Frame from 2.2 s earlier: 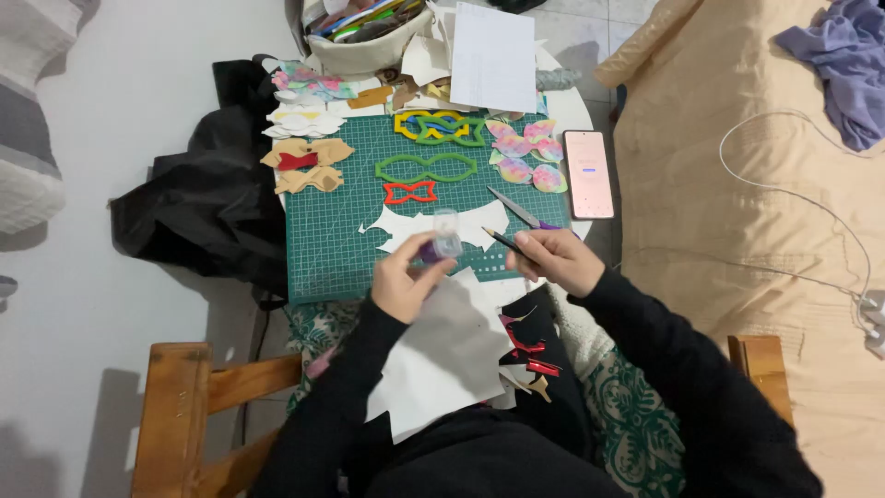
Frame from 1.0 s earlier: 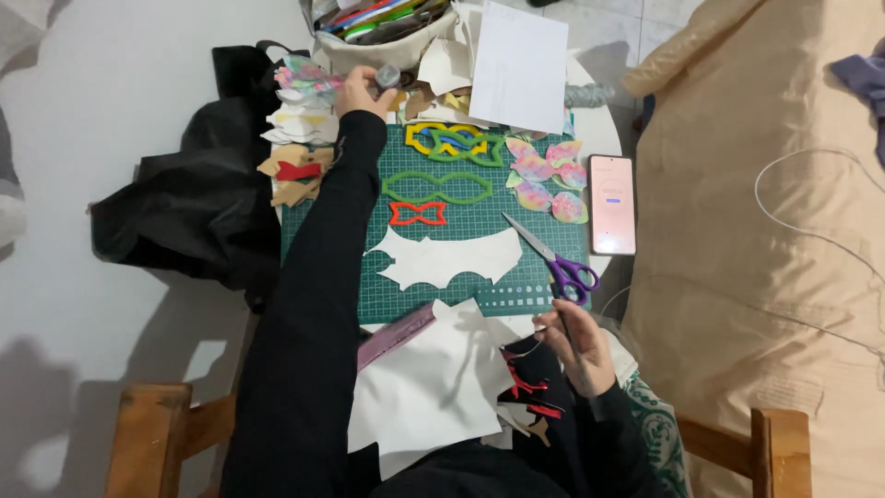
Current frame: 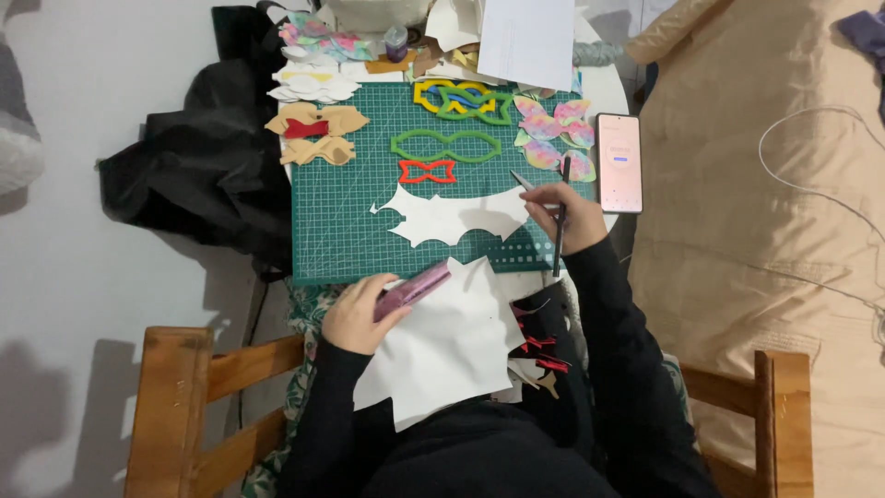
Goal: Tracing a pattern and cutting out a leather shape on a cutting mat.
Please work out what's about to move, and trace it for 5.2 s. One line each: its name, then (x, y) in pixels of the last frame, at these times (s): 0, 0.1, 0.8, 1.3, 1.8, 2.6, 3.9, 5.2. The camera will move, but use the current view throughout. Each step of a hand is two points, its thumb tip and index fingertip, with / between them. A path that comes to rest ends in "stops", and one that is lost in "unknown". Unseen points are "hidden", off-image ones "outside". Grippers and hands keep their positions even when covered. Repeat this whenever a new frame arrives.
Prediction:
black pencil: (561, 216) (559, 227) (470, 189) (497, 190) (475, 225) stops
red bow template: (427, 172) (427, 172) (437, 178) (456, 175) (437, 231) (436, 235) (438, 234) (431, 232)
left hand: (409, 310)/(396, 279) (412, 316)/(401, 279) (427, 289)/(416, 257) (432, 294)/(417, 255) (424, 256)/(414, 215) (424, 253)/(418, 227) stops
right hand: (522, 206)/(527, 196) (524, 219)/(527, 208) (446, 204)/(455, 180) (462, 205)/(484, 183) (451, 259)/(460, 229) (454, 257)/(464, 231) (453, 256)/(464, 230) (430, 229)/(437, 227)

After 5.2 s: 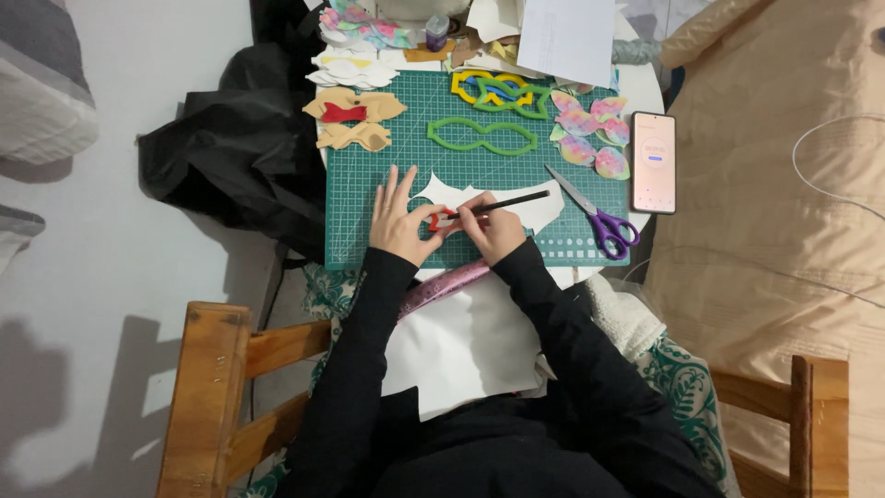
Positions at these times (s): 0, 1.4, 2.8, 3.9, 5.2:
black pencil: (499, 205) (487, 223) (507, 216) (501, 223) (476, 197)
right hand: (457, 211)/(463, 209) (451, 219)/(454, 212) (485, 219)/(493, 216) (476, 228)/(486, 224) (447, 213)/(454, 207)

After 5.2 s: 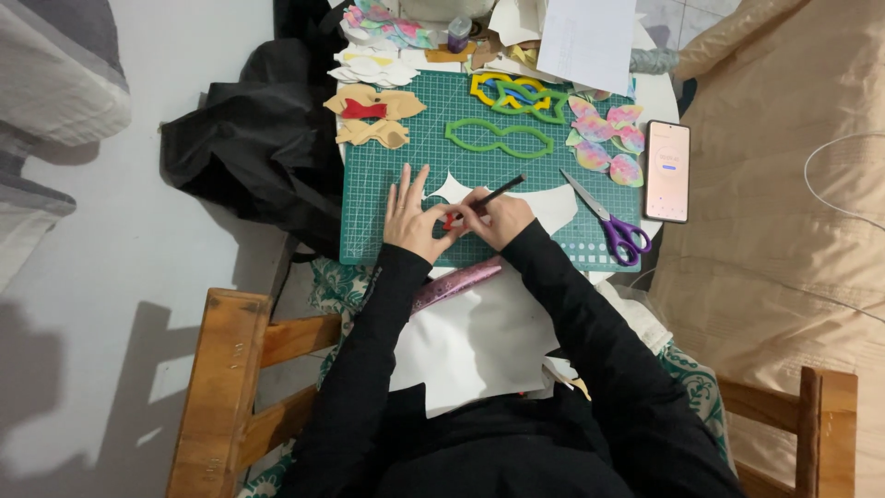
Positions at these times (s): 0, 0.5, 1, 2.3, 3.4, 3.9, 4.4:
black pencil: (491, 196) (485, 209) (613, 229) (661, 256) (526, 151) stops
red bow template: (455, 221) (456, 221) (468, 207) (516, 120) (532, 126) stops
white scalloped leather scrap: (516, 201) (516, 201) (516, 201) (516, 201) (511, 199) (551, 240) (568, 248)
purple-handled scissors: (607, 219) (607, 219) (607, 219) (607, 219) (607, 209) (609, 222) (617, 260)
left hand: (461, 231)/(453, 211) (463, 232)/(455, 209) (450, 214)/(442, 197) (497, 133)/(493, 106) (495, 221)/(472, 209) (530, 251)/(518, 230) (564, 267)/(546, 259)
right hand: (460, 212)/(467, 206) (459, 215)/(462, 207) (559, 205)/(548, 197) (618, 246)/(613, 234) (614, 240)/(620, 218) (622, 253)/(624, 217) (579, 282)/(580, 275)

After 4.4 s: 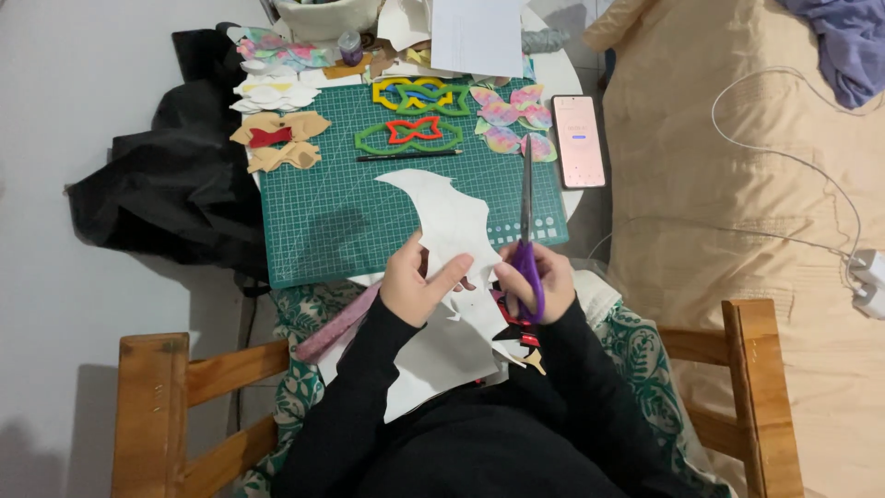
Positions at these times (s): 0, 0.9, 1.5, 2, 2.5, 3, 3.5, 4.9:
white scalloped leather scrap: (454, 242) (451, 254) (446, 234) (452, 238) (452, 241) (453, 242) (459, 244) (470, 254)
purple-handled scissors: (526, 242) (513, 245) (513, 314) (497, 315) (496, 314) (498, 317) (501, 319) (513, 319)
left hand: (467, 259)/(452, 255) (454, 274)/(435, 265) (462, 260)/(437, 250) (474, 267)/(440, 258) (480, 266)/(440, 261) (478, 271)/(440, 264) (482, 276)/(446, 262) (482, 289)/(460, 237)
right hand: (495, 270)/(497, 263) (486, 274)/(489, 268) (495, 374)/(485, 345) (482, 370)/(477, 345) (480, 366)/(475, 345) (482, 362)/(484, 348) (483, 372)/(483, 352) (505, 378)/(518, 363)

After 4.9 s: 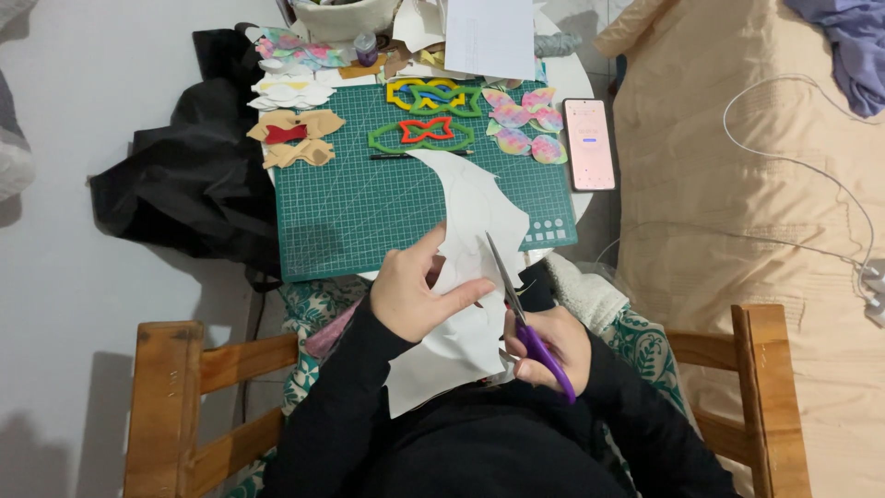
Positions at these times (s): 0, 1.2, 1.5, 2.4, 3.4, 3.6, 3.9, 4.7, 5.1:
white scalloped leather scrap: (478, 249) (478, 243) (477, 243) (472, 246) (462, 245) (460, 245) (460, 247) (458, 253) (460, 259)
left hand: (489, 285)/(469, 233) (483, 273)/(471, 228) (479, 278)/(462, 225) (478, 284)/(455, 231) (496, 274)/(460, 265) (495, 271)/(462, 262) (493, 274)/(460, 261) (479, 286)/(457, 263) (489, 293)/(464, 267)
right hand: (510, 373)/(524, 360) (496, 363)/(512, 355) (484, 355)/(500, 355) (482, 351)/(498, 356) (497, 358)/(474, 360) (481, 360)/(480, 361) (496, 355)/(492, 378) (491, 359)/(499, 363) (504, 358)/(502, 357)

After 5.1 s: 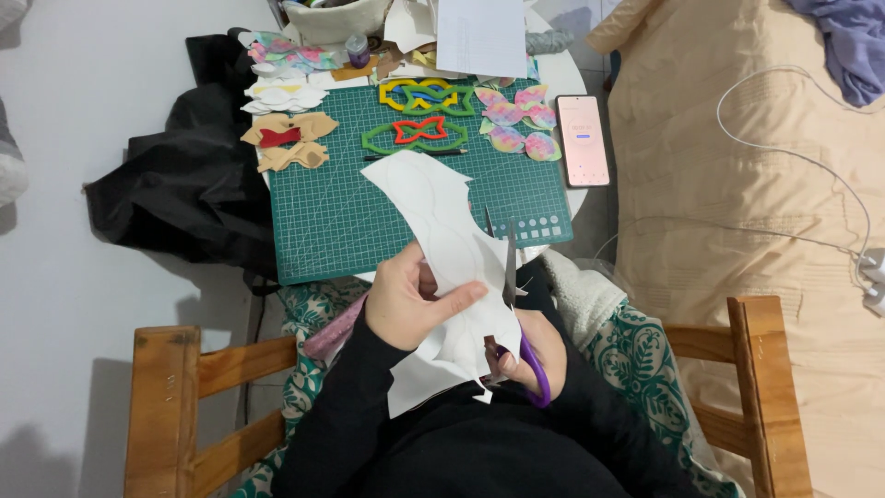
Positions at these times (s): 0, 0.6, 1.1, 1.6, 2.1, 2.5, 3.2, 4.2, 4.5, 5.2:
white scalloped leather scrap: (455, 255) (460, 255) (469, 252) (479, 255) (475, 233) (466, 233) (473, 216) (454, 257) stops
purple-handled scissors: (513, 313) (516, 315) (517, 314) (510, 301) (500, 298) (493, 299) (497, 320) (514, 321) stops
left hand: (484, 287)/(459, 262) (485, 291)/(463, 261) (474, 296)/(455, 223) (519, 372)/(506, 295) (492, 272)/(485, 291) (496, 272)/(468, 270) (467, 262)/(423, 307) (486, 282)/(415, 320) (491, 281)/(418, 322) (476, 279)/(429, 312)
right hand: (500, 351)/(499, 351) (501, 364)/(510, 361) (500, 366)/(512, 366) (475, 318)/(497, 326) (470, 324)/(491, 328) (461, 329)/(486, 328) (484, 368)/(491, 360) (504, 377)/(518, 352) (506, 382)/(522, 358) (503, 380)/(526, 362)

